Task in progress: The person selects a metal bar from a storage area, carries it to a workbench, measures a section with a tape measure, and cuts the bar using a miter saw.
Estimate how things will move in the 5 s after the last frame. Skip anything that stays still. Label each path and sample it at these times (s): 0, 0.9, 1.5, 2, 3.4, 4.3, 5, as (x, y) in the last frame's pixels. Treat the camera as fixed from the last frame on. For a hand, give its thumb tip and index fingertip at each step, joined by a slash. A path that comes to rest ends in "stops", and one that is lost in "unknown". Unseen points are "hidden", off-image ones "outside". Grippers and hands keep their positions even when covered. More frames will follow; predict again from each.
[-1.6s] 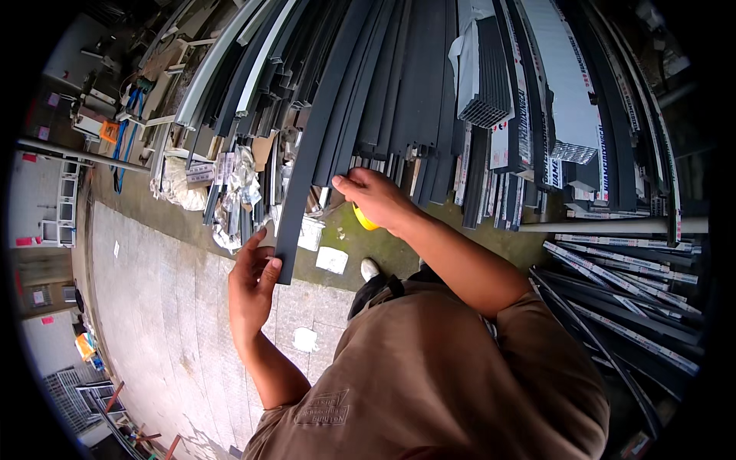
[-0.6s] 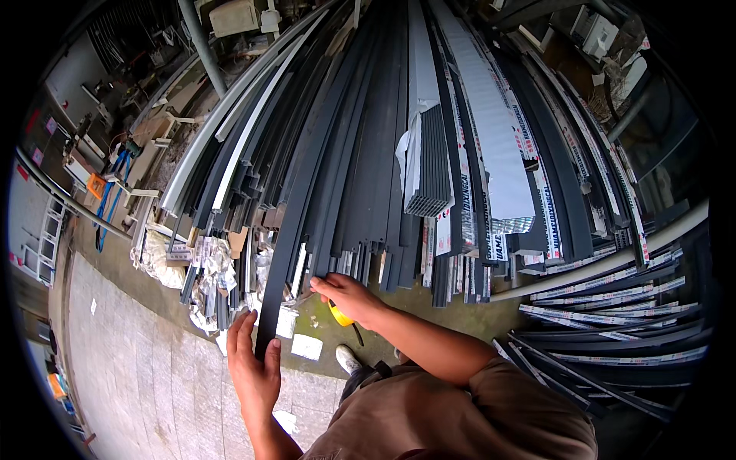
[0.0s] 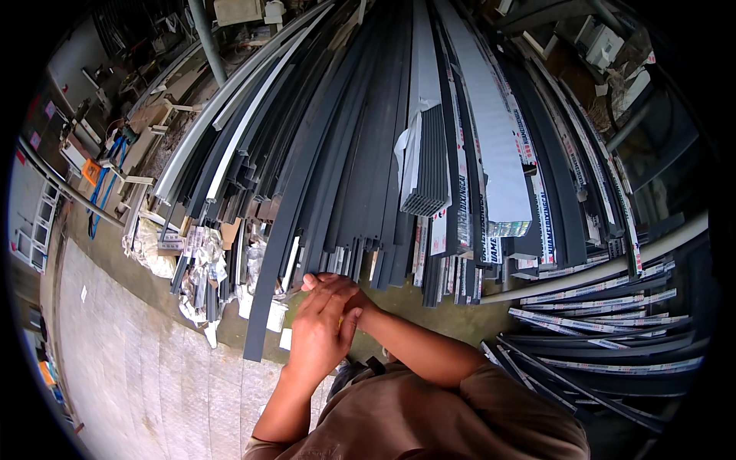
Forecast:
yellow tape measure: hidden hidden hidden hidden (526, 225) hidden (586, 251)
wide white-wrapped bundle of profiles: (495, 132) (495, 132) (501, 133) (512, 138) (497, 114) (510, 124) (507, 126)
short wide dark metal offcut: (523, 238) (523, 238) (523, 238) (517, 219) (496, 209) (568, 201) hidden
metal profile with printed film: hidden hidden hidden (519, 127) (519, 127) (561, 135) (559, 178)
left hand: (355, 310)/(352, 290) (381, 290)/(377, 270) (465, 244)/(457, 212) (528, 217)/(491, 174) (480, 193)/(478, 144) (508, 219)/(502, 177) (512, 221)/(502, 175)
right hand: (305, 278)/(305, 288) (429, 226)/(443, 200) (516, 207)/(536, 206) (523, 197)/(537, 194) (504, 203)/(513, 194) (559, 231)/(586, 220) (571, 214)/(570, 226)

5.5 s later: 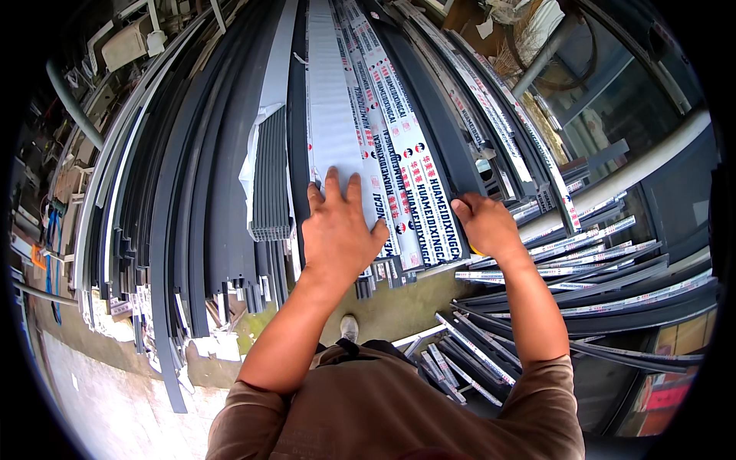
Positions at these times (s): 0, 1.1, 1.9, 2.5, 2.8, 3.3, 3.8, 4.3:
yellow tape measure: (475, 248) hidden hidden hidden hidden hidden hidden (418, 283)
wide white-wrapped bundle of profiles: (331, 115) (356, 114) (345, 123) (343, 115) (343, 114) (346, 107) (349, 107) (352, 104)
metal profile with printed film: (412, 149) (399, 124) stops
left hand: (375, 223)/(351, 179) (375, 203)/(335, 174) (369, 209)/(327, 175) (352, 197)/(324, 164) (287, 202)/(243, 173) (365, 185)/(325, 162) (381, 189)/(338, 154) (385, 187)/(362, 140)
right hand: (455, 203)/(462, 206) (375, 226)/(404, 207) (359, 246)/(404, 197) (360, 253)/(403, 195) (360, 253)/(403, 192) (353, 255)/(403, 201) (370, 248)/(413, 199) (387, 240)/(416, 205)

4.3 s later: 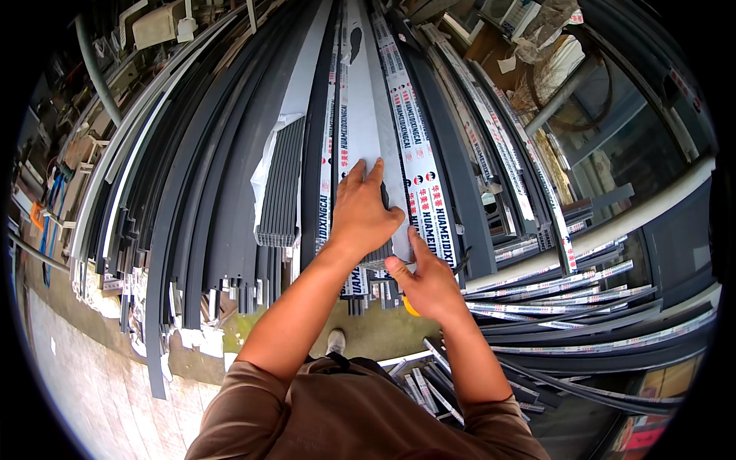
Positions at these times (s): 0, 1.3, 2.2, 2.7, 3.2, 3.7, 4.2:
yellow tape measure: (411, 306) hidden hidden hidden (333, 234) (339, 232) (329, 245)
wide white-wrapped bundle of profiles: (369, 127) (382, 154) stops
bundle of dark profiles with torn white wrap: (284, 138) (286, 145) (288, 133) (288, 138) (305, 150) (315, 163) (302, 163)
left hand: (389, 210)/(373, 162) (279, 206)/(274, 203) (251, 195)/(268, 204) (254, 191)/(266, 202) (297, 239)/(317, 233) (333, 264)/(350, 255) (305, 260)/(318, 250)
right hand: (386, 261)/(417, 230) (278, 261)/(309, 242) (251, 240)/(300, 196) (260, 228)/(293, 190) (292, 180)/(327, 136) (288, 181)/(333, 142) (289, 190)/(326, 151)

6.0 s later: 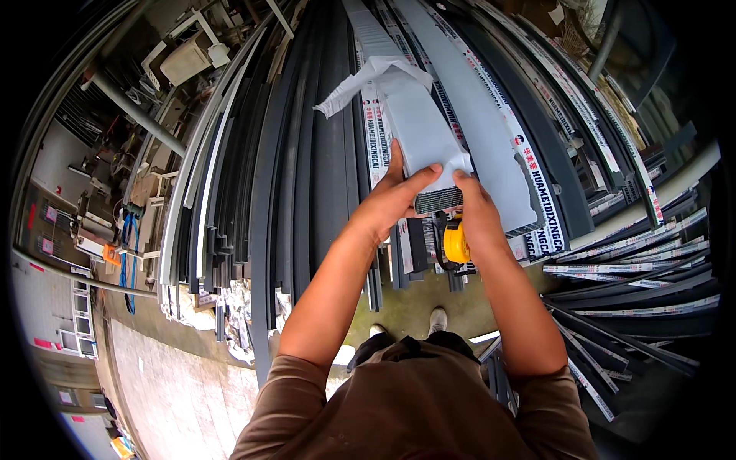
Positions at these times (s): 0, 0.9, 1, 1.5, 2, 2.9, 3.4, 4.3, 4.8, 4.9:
bundle of dark profiles with torn white wrap: (406, 109) (421, 116) (423, 116) (416, 110) (419, 116) (439, 149) (454, 203) (462, 197) (470, 182) (473, 188)
left hand: (440, 169)/(394, 152) (457, 191)/(403, 150) (458, 190)/(403, 146) (469, 178)/(434, 145) (457, 174)/(427, 152) (442, 141)/(402, 120) (456, 167)/(413, 136) (463, 162)/(430, 124) (451, 130)/(423, 110) (447, 138)/(421, 118)
right hand: (460, 173)/(448, 178) (434, 242)/(468, 191) (432, 236)/(470, 187) (431, 228)/(481, 186) (428, 220)/(472, 190) (454, 280)/(501, 251) (472, 387)/(523, 358) (448, 380)/(504, 356) (465, 330)/(511, 291) (473, 330)/(507, 294)

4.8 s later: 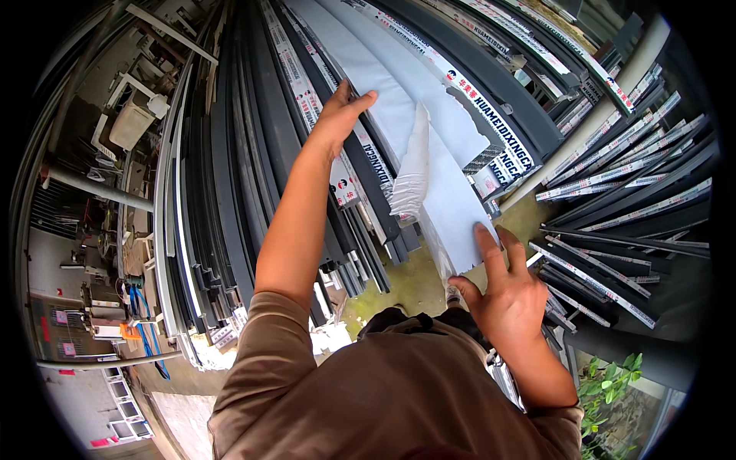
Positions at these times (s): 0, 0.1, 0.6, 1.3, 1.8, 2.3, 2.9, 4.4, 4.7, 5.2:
yellow tape measure: hidden hidden hidden (411, 313) (378, 290) (372, 285) (378, 298) (403, 308) (389, 287) (371, 283)
bundle of dark profiles with torn white wrap: (412, 132) (418, 137) (403, 109) (383, 90) stops
narrow dark grey metal bar: hidden hidden (272, 242) (272, 242) (259, 213) (237, 209) (257, 217) (254, 302) (248, 313) (254, 313)
left hand: (379, 91)/(350, 83) (377, 100)/(350, 92) (273, 168)/(261, 151) (313, 328)/(298, 309) (317, 312)/(323, 311) (300, 325)/(314, 323) (334, 335)/(335, 339) (307, 342)/(306, 338) (298, 347)/(301, 342) (302, 345)/(309, 341)
right hand: (458, 282)/(490, 227) (466, 280)/(487, 232) (429, 183)/(442, 154) (367, 289)/(376, 271) (361, 237)/(359, 245) (357, 240)/(359, 249) (361, 252)/(357, 268) (361, 286)/(361, 288) (356, 250)/(357, 254) (346, 243)/(352, 251)

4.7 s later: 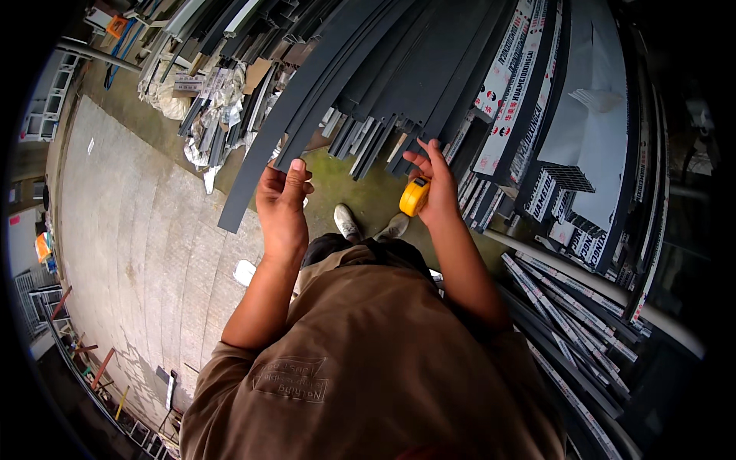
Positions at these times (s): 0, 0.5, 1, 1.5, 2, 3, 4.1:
yellow tape measure: (414, 195) (406, 176) (417, 178) (416, 189) (414, 186) (369, 151) (358, 237)
narrow dark grey metal bar: (339, 80) (336, 85) (337, 84) (340, 80) (341, 79) (355, 62) (376, 37)
right hand: (434, 143)/(418, 142) (433, 128)/(421, 137) (451, 133)/(435, 139) (447, 139)/(432, 144) (434, 133)/(426, 140) (400, 108)/(387, 113) (369, 177)/(335, 181)

